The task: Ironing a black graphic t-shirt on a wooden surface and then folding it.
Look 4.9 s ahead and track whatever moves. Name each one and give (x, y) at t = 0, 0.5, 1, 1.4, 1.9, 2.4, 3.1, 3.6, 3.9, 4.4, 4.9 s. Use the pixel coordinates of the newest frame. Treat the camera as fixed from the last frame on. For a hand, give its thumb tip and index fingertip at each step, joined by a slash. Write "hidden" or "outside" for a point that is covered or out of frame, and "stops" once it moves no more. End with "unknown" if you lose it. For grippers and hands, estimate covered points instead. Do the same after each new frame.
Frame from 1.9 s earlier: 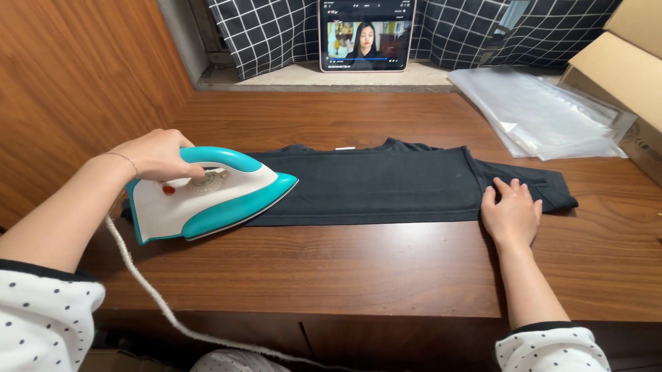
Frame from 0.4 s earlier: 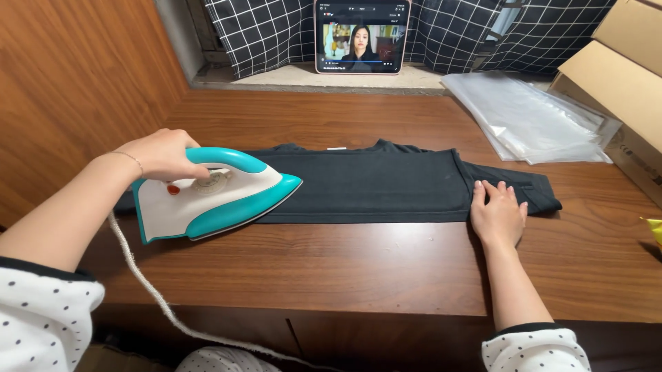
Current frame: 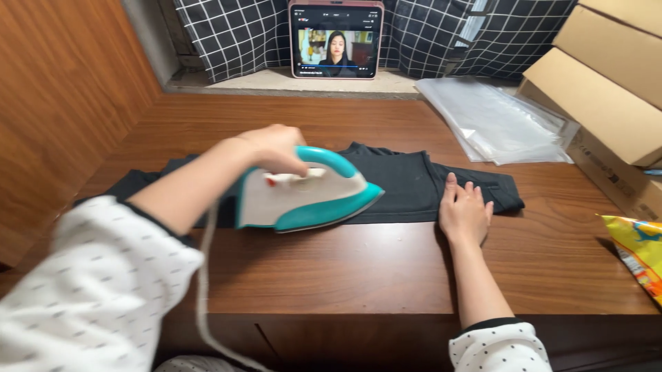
teal and white iron: (304, 192) (353, 193) (163, 196) (196, 188) (361, 175) (259, 184) (223, 189) (371, 187) (312, 190) (136, 208) (265, 197)
left hand: (308, 175)/(292, 172) (353, 176)/(346, 168) (156, 173)/(144, 177) (191, 166)/(177, 171) (369, 154)/(356, 148) (258, 165)/(246, 163) (232, 173)/(210, 169) (371, 169)/(364, 164) (313, 172)/(305, 165) (124, 189)/(100, 193) (267, 180)/(248, 177)
right hand: (452, 174)/(452, 185) (450, 179)/(452, 185) (451, 187)/(454, 188) (447, 184)/(453, 185) (444, 180)/(450, 186) (444, 186)/(451, 188) (443, 187)/(451, 188) (444, 188)/(449, 187) (446, 191)/(452, 188) (448, 194)/(453, 189) (442, 192)/(447, 188)

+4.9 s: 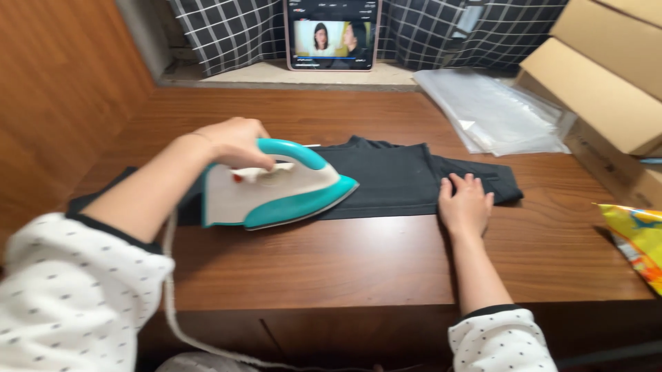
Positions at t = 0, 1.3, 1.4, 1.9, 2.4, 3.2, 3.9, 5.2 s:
teal and white iron: (275, 187) (369, 181) (369, 180) (369, 178) (238, 175) (325, 198) (311, 157) (523, 154)
left hand: (277, 170)/(258, 167) (372, 157)/(358, 153) (373, 157)/(359, 152) (370, 155)/(366, 142) (236, 157)/(226, 149) (373, 174)/(364, 153) (267, 154)/(269, 154) (309, 205)/(310, 172)
right hand: (446, 180)/(451, 177) (527, 192)/(518, 187) (575, 205)/(562, 203) (435, 183)/(434, 167) (427, 185)/(427, 175) (303, 155)/(347, 169) (304, 127)/(329, 133) (604, 142)/(597, 186)

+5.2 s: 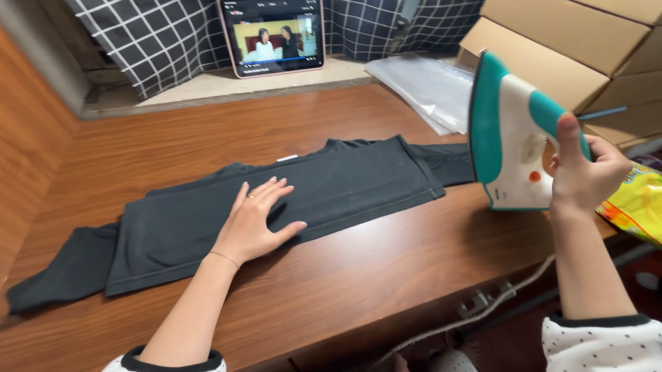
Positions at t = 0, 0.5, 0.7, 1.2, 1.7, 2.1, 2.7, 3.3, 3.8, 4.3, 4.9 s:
teal and white iron: (522, 139) (575, 164) (526, 214) stops
black graphic t-shirt: (300, 194) (300, 194) (300, 194) (281, 236) (268, 305) (261, 322) outside outside outside outside outside
left hand: (303, 225)/(293, 189) (317, 225)/(317, 215) (310, 223)/(311, 230) (286, 258)/(295, 255) outside (258, 314)/(267, 329) outside outside outside (219, 360)/(228, 355) outside
right hand: (565, 111)/(562, 151) (635, 194)/(594, 202) (624, 207)/outside (412, 157)/(413, 152) (391, 193)/(406, 186) (377, 208)/(386, 204) (304, 215)/(296, 209) (261, 279)/(231, 301) (530, 306)/(538, 312) (533, 229)/(536, 231) (452, 324)/(459, 285)

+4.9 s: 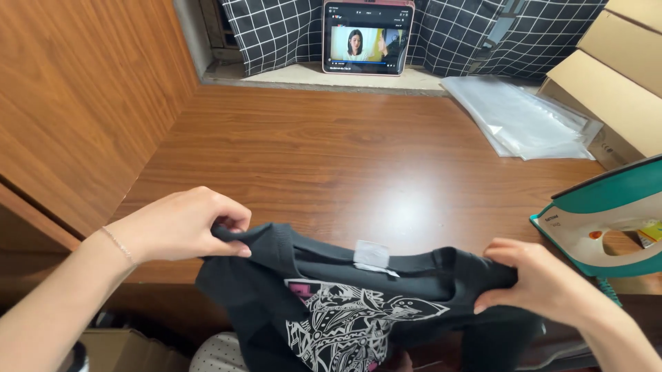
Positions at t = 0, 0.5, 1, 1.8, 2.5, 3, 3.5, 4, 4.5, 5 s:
black graphic t-shirt: (357, 310) (344, 281) (374, 235) (352, 201) (359, 221) (359, 221) (369, 231) (363, 227) (362, 223) (359, 218)
left hand: (250, 254)/(217, 238) (180, 180)/(172, 177) (211, 162)/(207, 157) (243, 136)/(231, 135) (261, 158)/(257, 153) (275, 250)/(268, 217) (189, 166)/(167, 176) (212, 150)/(208, 161) (183, 171)/(158, 179) (203, 128)/(189, 126)
right hand: (473, 310)/(489, 280) (542, 241)/(528, 223) (611, 62)/(620, 75) (451, 143)/(465, 149) (433, 160)/(433, 151) (466, 250)/(463, 222) (359, 189)/(355, 163) (336, 175)/(340, 163) stops

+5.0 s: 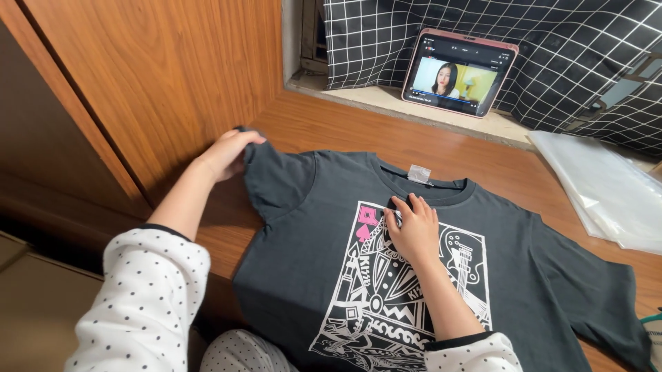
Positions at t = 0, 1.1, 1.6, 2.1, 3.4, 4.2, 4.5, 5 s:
teal and white iron: (654, 329) (654, 329) (654, 329) (654, 329) outside (358, 229) stops
black graphic t-shirt: (405, 271) (400, 283) stops
left hand: (273, 141)/(259, 135) (339, 171)/(334, 157) (344, 225)/(332, 196) (348, 233)/(332, 196) (369, 277)/(379, 240) (312, 207)/(316, 188) (315, 195)/(321, 176) (317, 196)/(322, 177)
right hand: (387, 211)/(394, 200) (361, 220)/(369, 199) (344, 199)/(357, 178) (405, 236)/(423, 213) outside (344, 177)/(358, 191) stops

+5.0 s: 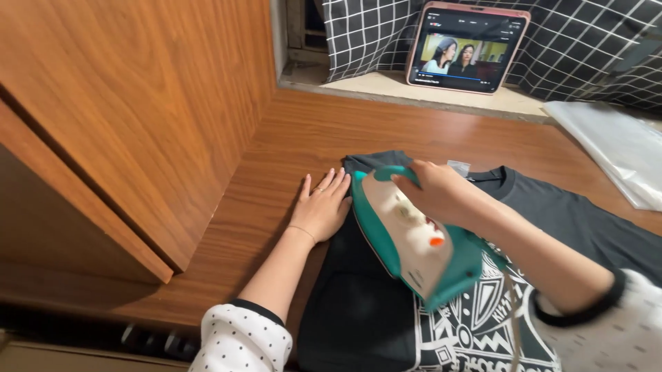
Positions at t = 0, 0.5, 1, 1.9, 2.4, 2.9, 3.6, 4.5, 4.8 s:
teal and white iron: (412, 234) (406, 211) (435, 241) (441, 242) (443, 245) (437, 223) (434, 219) (423, 215) (426, 214)
left hand: (349, 200)/(348, 177) (348, 200)/(344, 177) (347, 187)/(350, 178) (351, 189)/(354, 182) (350, 189)/(354, 184) (344, 198)/(350, 183) (340, 194)/(349, 181) (335, 194)/(337, 163) (335, 195)/(336, 163)
right hand: (396, 183)/(409, 189) (393, 166)/(397, 167) (417, 211)/(411, 198) (420, 220)/(415, 202) (426, 229)/(423, 213) (413, 194)/(426, 179) (404, 185)/(422, 179) (399, 177)/(419, 175) (399, 174)/(419, 172)

